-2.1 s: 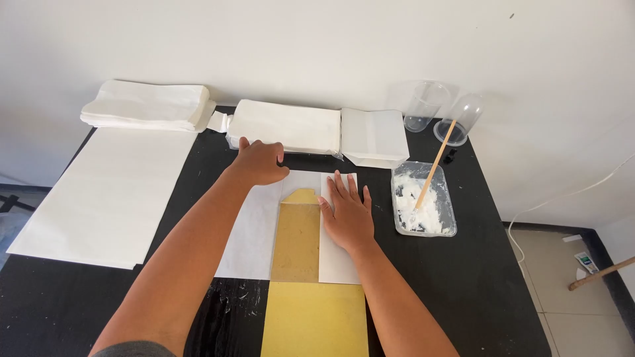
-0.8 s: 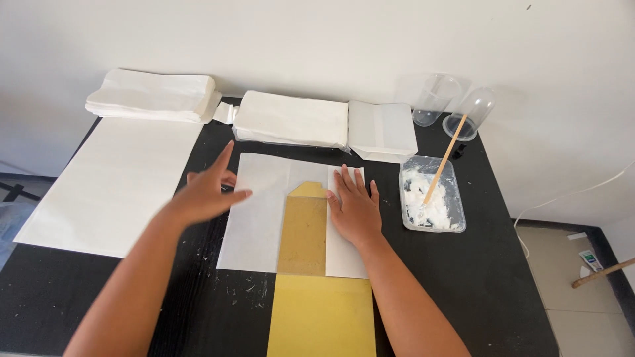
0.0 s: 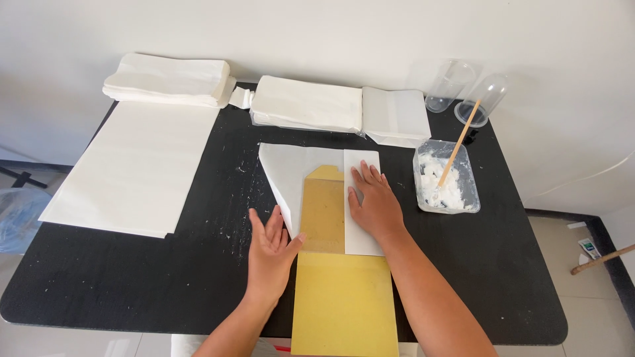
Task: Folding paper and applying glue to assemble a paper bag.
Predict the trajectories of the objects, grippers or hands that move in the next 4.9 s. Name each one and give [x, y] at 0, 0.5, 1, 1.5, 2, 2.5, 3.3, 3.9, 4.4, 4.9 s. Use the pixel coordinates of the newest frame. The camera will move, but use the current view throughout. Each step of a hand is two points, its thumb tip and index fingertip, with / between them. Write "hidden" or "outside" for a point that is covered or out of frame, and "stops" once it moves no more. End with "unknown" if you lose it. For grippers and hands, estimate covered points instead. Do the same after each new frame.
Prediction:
white paper sheet (bag): [296, 193] [311, 193] [332, 192] [341, 198] [344, 199] [344, 198] [343, 184] [352, 201] [342, 192] [353, 194]
left hand: [301, 237]/[248, 212] [306, 227]/[310, 208] [323, 229]/[334, 212] [331, 241]/[347, 223] [347, 263]/[351, 230] [351, 264]/[352, 234] [351, 221]/[357, 194] [349, 184]/[349, 165] [354, 228]/[356, 203] [350, 211]/[353, 185]
right hand: [352, 190]/[353, 169] [359, 191]/[355, 168] [361, 192]/[356, 168] [368, 201]/[357, 170] [371, 193]/[361, 166] [361, 187]/[364, 164] stops

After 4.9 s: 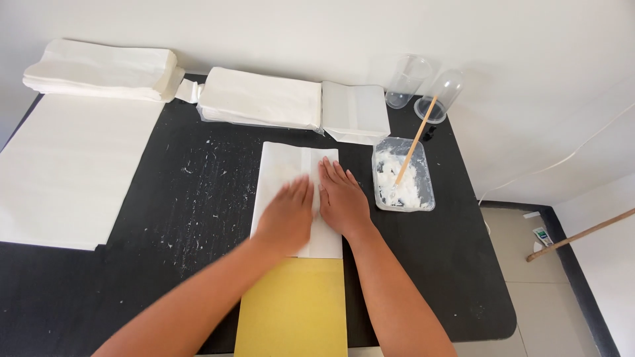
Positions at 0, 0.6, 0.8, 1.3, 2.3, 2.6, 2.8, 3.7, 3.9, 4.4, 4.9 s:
white paper sheet (bag): [312, 194] [286, 204] [286, 204] [297, 208] [299, 207] [286, 200] [295, 195] [290, 197] [291, 196] [290, 197] [283, 191]
left hand: [310, 212]/[312, 184] [285, 335]/[285, 291] [276, 324]/[280, 290] [304, 195]/[299, 165] [315, 197]/[309, 164] [316, 323]/[317, 255] [317, 230]/[309, 185] [303, 199]/[296, 166] [306, 199]/[299, 166] [307, 205]/[303, 173] [307, 256]/[312, 223]
right hand: [324, 186]/[319, 164] [299, 213]/[304, 188] [308, 290]/[316, 254] [326, 324]/[328, 286] [326, 323]/[331, 285] [328, 322]/[333, 285] [330, 322]/[332, 284] [326, 269]/[328, 244] [309, 263]/[314, 230] stops

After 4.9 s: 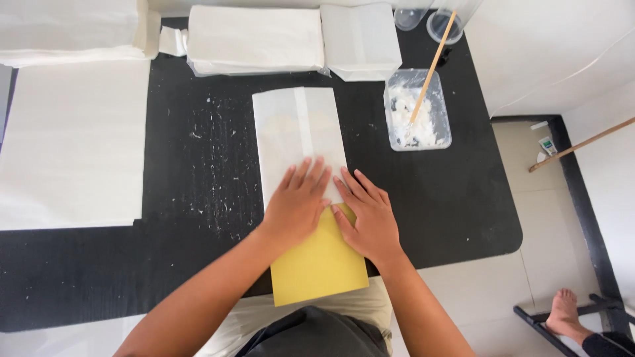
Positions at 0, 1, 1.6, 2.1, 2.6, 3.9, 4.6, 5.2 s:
white paper sheet (bag): [300, 147] [296, 142] [298, 144] [284, 132] [284, 131] [294, 137] [283, 140] [289, 150]
yellow cardboard template: [317, 250] [317, 250] [317, 250] [299, 223] [300, 220] [300, 220] [309, 234] [302, 235]
left hand: [328, 203]/[328, 170] [319, 181]/[313, 147] [321, 184]/[323, 152] [302, 199]/[298, 166] [297, 170]/[300, 159] [299, 105]/[292, 82] [307, 198]/[304, 164] [269, 138]/[264, 122]
right hand: [334, 210]/[334, 183] [331, 209]/[331, 181] [333, 205]/[332, 177] [315, 177]/[317, 147] [301, 131]/[301, 108] [316, 129]/[303, 106] [315, 122]/[308, 100] [298, 128]/[301, 117]

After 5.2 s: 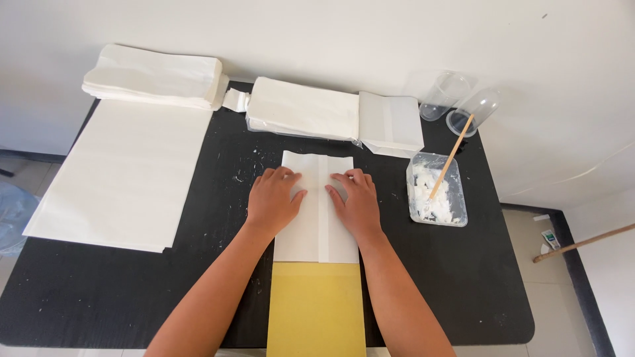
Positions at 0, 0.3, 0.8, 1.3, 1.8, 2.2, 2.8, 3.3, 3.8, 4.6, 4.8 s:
left hand: [302, 193]/[299, 177] [300, 186]/[292, 173] [322, 204]/[316, 178] [325, 210]/[313, 178] [301, 185]/[295, 172] [301, 183]/[290, 174] [301, 184]/[291, 173] [301, 184]/[297, 171] [303, 193]/[310, 181] [337, 204]/[333, 195] [335, 200]/[333, 198]
right hand: [329, 188]/[332, 179] [331, 186]/[338, 179] [333, 184]/[341, 172] [334, 183]/[337, 173] [339, 183]/[338, 178] [333, 183]/[341, 177] [334, 185]/[342, 177] [334, 185]/[338, 174] [338, 193]/[333, 183] [346, 208]/[335, 175] [348, 209]/[339, 172]

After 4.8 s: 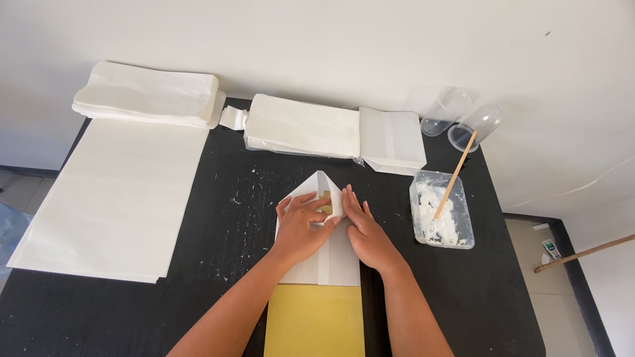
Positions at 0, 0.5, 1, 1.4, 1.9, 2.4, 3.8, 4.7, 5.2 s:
left hand: [339, 222]/[336, 219] [329, 247]/[323, 212] [325, 258]/[321, 228] [314, 250]/[319, 239] [308, 239]/[311, 239] [334, 235]/[338, 188] [330, 249]/[340, 189] [311, 243]/[311, 224] [328, 198]/[315, 172]
right hand: [353, 230]/[342, 191] [333, 210]/[339, 193] [322, 218]/[337, 196] [312, 226]/[336, 197] [311, 233]/[336, 196] [309, 240]/[337, 196] [320, 228]/[337, 193] [311, 238]/[338, 195] [312, 240]/[338, 196]

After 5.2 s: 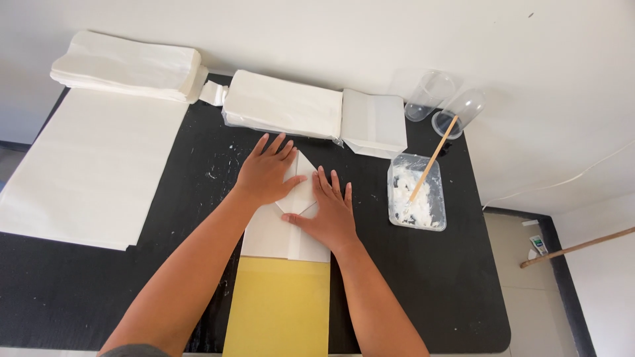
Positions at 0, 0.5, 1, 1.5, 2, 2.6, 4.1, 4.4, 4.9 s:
left hand: [304, 178]/[294, 152] [264, 229]/[251, 192] [283, 228]/[279, 201] [302, 235]/[298, 212] [339, 208]/[326, 193] [323, 210]/[324, 190] [289, 211]/[303, 204] [269, 215]/[292, 189] [282, 211]/[299, 192]
right hand: [283, 217]/[313, 176] [283, 216]/[313, 175] [281, 216]/[313, 175] [289, 216]/[321, 175] [298, 214]/[330, 176] [301, 217]/[331, 179] [280, 238]/[301, 189] [294, 225]/[297, 192] [292, 218]/[287, 218]

